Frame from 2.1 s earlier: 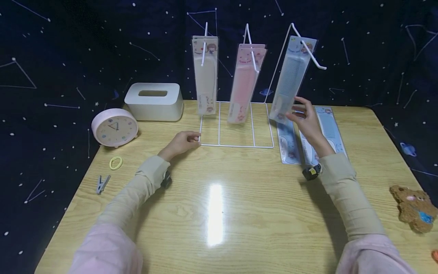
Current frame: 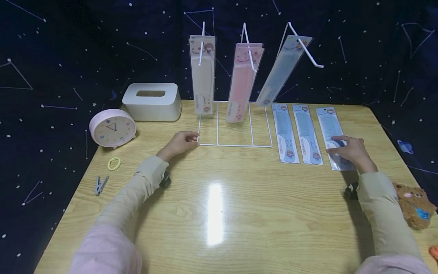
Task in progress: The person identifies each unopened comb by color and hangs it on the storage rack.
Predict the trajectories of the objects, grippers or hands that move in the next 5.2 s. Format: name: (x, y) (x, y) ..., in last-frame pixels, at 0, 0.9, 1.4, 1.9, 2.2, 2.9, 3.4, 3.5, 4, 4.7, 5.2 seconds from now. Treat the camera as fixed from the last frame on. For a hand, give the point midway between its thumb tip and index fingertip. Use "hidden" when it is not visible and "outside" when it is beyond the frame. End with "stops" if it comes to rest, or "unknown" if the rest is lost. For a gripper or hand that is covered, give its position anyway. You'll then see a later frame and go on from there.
blue packaged comb: (334, 139) (339, 130) (343, 114) (323, 122) (318, 121) (293, 87) (288, 80) (288, 80) (284, 77) stops
right hand: (335, 144) (340, 136) (338, 139) (323, 144) (319, 140) (296, 104) (289, 105) (290, 107) (302, 117) (305, 138) (308, 140)

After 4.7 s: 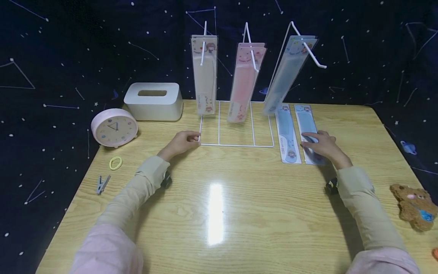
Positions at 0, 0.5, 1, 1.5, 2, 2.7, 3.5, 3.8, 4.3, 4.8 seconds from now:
blue packaged comb: (309, 133) (309, 135) (313, 143) (320, 144) (331, 128) (314, 122) (291, 89) (292, 83) (285, 79) (285, 79)
right hand: (307, 138) (310, 141) (312, 147) (322, 146) (333, 137) (318, 138) (294, 105) (291, 111) (285, 138) (289, 143)

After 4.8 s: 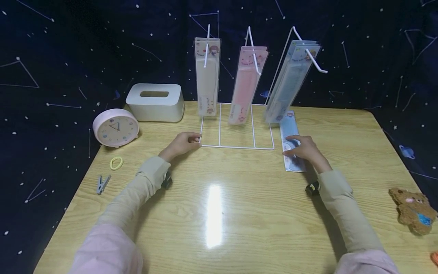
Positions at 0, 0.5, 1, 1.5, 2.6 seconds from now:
blue packaged comb: (291, 140) (305, 137) (338, 115) (313, 127) (291, 100)
right hand: (290, 145) (307, 140) (330, 134) (313, 146) (302, 112)

